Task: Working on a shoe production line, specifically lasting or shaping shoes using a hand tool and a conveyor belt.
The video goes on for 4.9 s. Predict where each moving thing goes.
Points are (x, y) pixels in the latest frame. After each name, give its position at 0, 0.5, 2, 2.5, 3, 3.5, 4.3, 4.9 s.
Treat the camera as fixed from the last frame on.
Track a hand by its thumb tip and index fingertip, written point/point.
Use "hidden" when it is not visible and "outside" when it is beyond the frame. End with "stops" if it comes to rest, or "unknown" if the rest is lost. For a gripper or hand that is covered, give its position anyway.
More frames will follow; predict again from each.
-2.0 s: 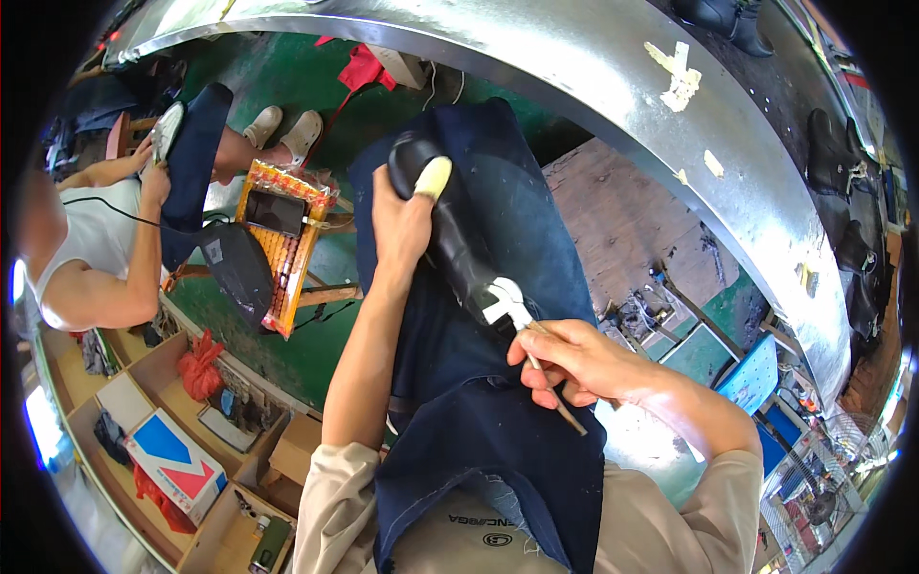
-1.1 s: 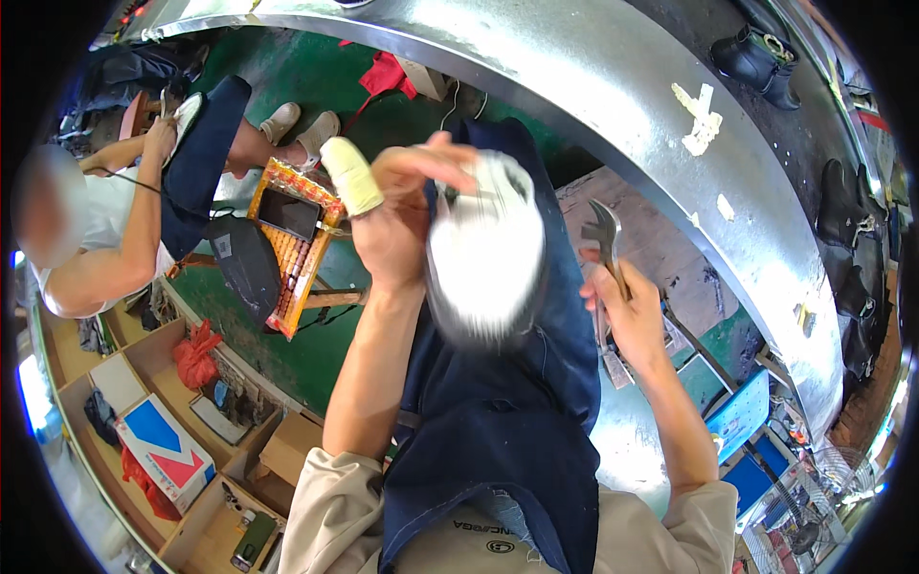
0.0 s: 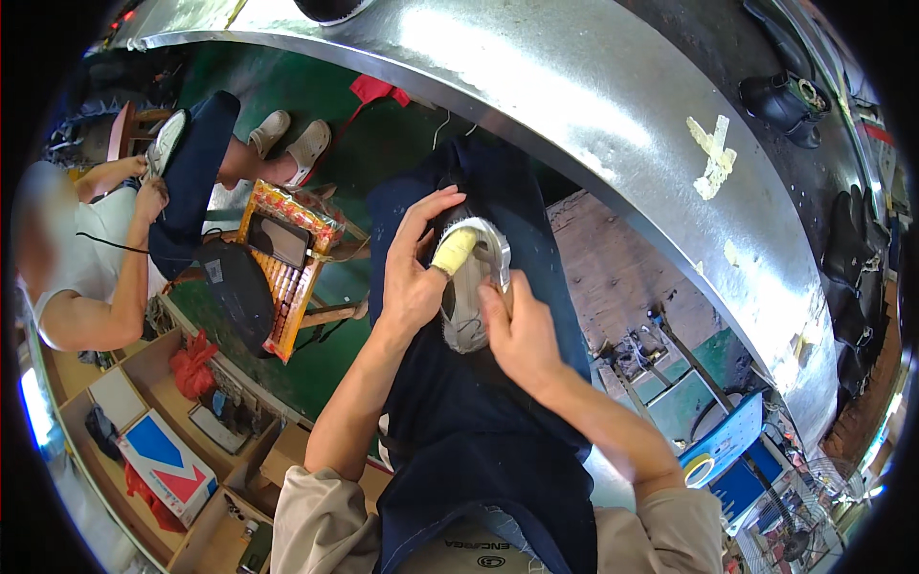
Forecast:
black ankle boot on a last: (471, 284) (467, 280) (489, 276) (502, 271) (486, 281) (488, 279) (502, 308) (478, 304)
metal lasting pliers: (501, 273) (492, 270) (510, 327) (515, 328) (489, 345) (508, 364) (522, 313) (510, 295)
left hand: (464, 238)/(459, 199) (450, 238)/(457, 196) (470, 262)/(466, 216) (447, 277)/(445, 237) (438, 298)/(484, 294) (489, 306)/(498, 301) (455, 305)/(442, 255) (461, 291)/(443, 235)
right hand: (484, 292)/(491, 293) (475, 284)/(487, 281) (517, 333)/(518, 325) (536, 341)/(537, 327) (484, 360)/(501, 352) (504, 387)/(531, 371) (519, 330)/(540, 320) (500, 324)/(516, 316)

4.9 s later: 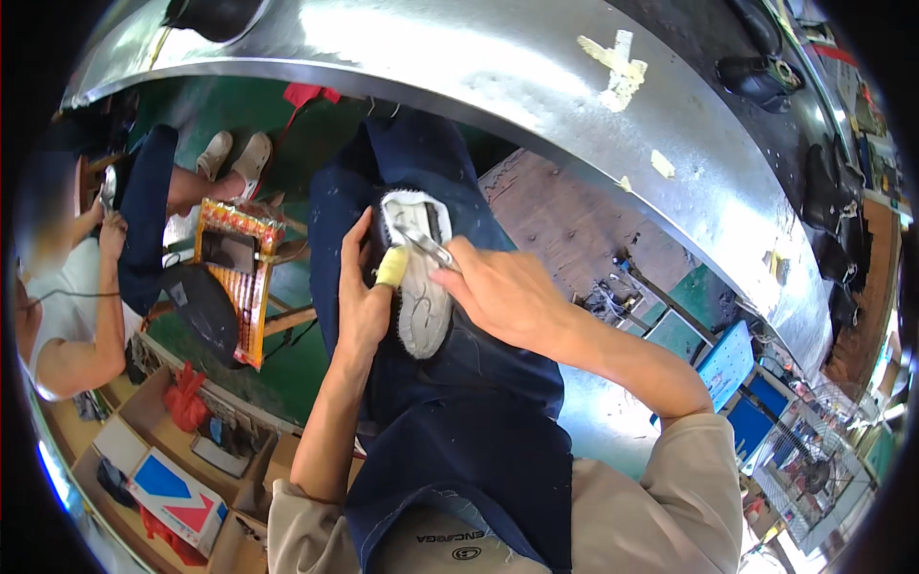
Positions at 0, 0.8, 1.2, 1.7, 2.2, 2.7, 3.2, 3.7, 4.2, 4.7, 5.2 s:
black ankle boot on a last: (418, 273) (414, 304) (360, 302) (415, 230) (432, 234) (434, 234) (411, 235) (407, 232) (396, 240) (409, 240) (412, 241)
metal lasting pliers: (442, 255) (486, 222) (471, 217) (458, 250) (452, 255) (460, 245) (431, 262) (447, 274) (447, 296) (448, 277) (431, 240)
left hand: (398, 262)/(372, 212) (403, 329)/(386, 260) (336, 277)/(333, 253) (363, 190)/(415, 188) (382, 219)/(398, 189) (395, 225)/(401, 190) (388, 245)/(390, 216) (395, 237)/(384, 212) (391, 260)/(354, 211) (438, 289)/(360, 221) (385, 224)/(384, 190)
right hand: (436, 286)/(454, 276) (478, 217)/(481, 231) (462, 216)/(462, 231) (468, 263)/(466, 244) (444, 277)/(457, 269) (486, 262)/(490, 247) (426, 280)/(449, 270) (453, 290)/(475, 277) (445, 298)/(474, 307) (447, 294)/(472, 277) (431, 256)/(449, 260)

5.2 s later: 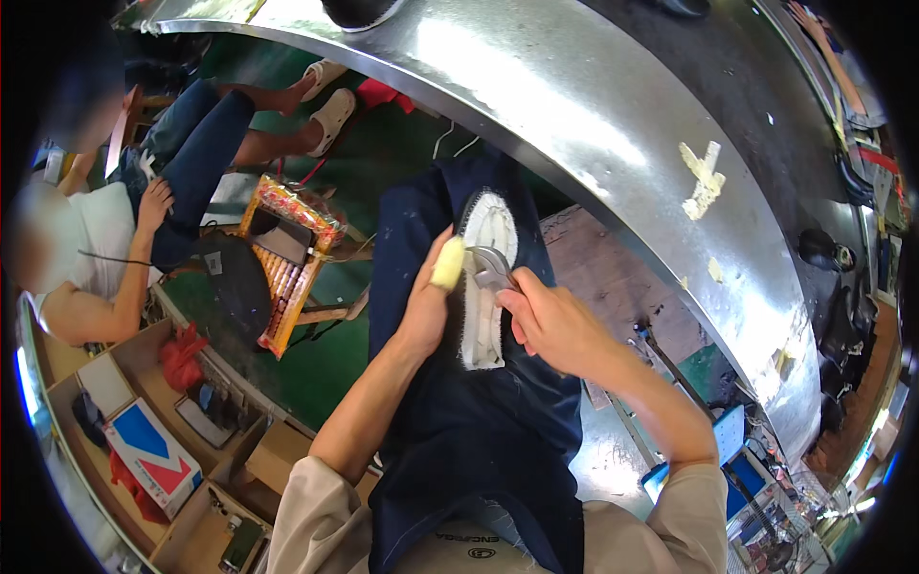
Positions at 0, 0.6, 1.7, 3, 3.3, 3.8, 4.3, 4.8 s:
black ankle boot on a last: (484, 280) (486, 285) (556, 296) (831, 213) stops
black ankle boot on a last: (362, 11) (362, 11) (362, 11) (490, 331) (479, 320) (512, 320) (476, 287) (490, 292)
metal lasting pliers: (505, 286) (503, 267) (703, 213) (688, 195) (667, 223) (577, 285) (544, 345) (568, 345)
left hand: (460, 255)/(462, 220) (512, 289)/(479, 233) (443, 252)/(471, 215) (472, 372)/(457, 311) (456, 399)/(460, 308) (510, 274)/(493, 255) (451, 236)/(458, 234) (463, 246)/(456, 233)
right hand: (502, 300)/(513, 306) (510, 276)/(525, 264) (580, 335)/(600, 271) (689, 209)/(705, 189) (643, 230)/(639, 226) (559, 285)/(557, 268) (550, 355)/(558, 344) (597, 355)/(595, 341)

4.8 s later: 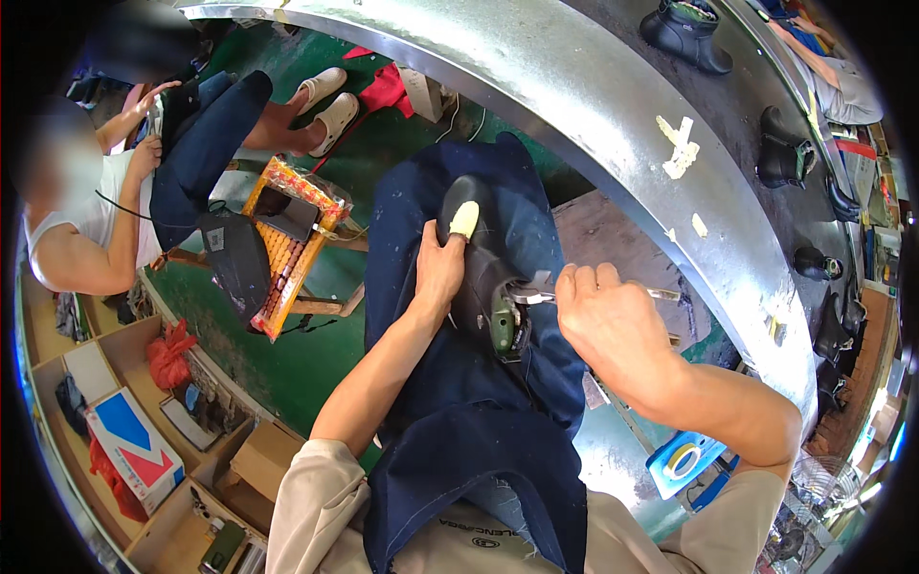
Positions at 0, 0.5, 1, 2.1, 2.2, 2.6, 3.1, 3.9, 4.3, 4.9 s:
black ankle boot on a last: (485, 268) (483, 272) (473, 268) (471, 270) (475, 270) (478, 270) (476, 273) (468, 276) (469, 278) (482, 274)
metal lasting pliers: (567, 297) (550, 341) (608, 335) (515, 275) (521, 272) (508, 273) (499, 271) (524, 257) (501, 229) (413, 417)
left hand: (457, 228)/(449, 220) (476, 226)/(458, 215) (446, 213)/(440, 209) (460, 245)/(458, 204) (464, 249)/(463, 207) (466, 251)/(466, 210) (459, 243)/(460, 208) (457, 233)/(468, 202) (459, 245)/(466, 200) (449, 261)/(466, 220)
right hand: (594, 313)/(591, 298) (555, 368)/(583, 364) (599, 347)/(590, 339) (507, 274)/(485, 282) (512, 273)/(484, 286) (486, 282)/(486, 291) (477, 275)/(490, 285) (507, 281)/(508, 276) (492, 246)/(506, 249) (454, 403)/(454, 395)

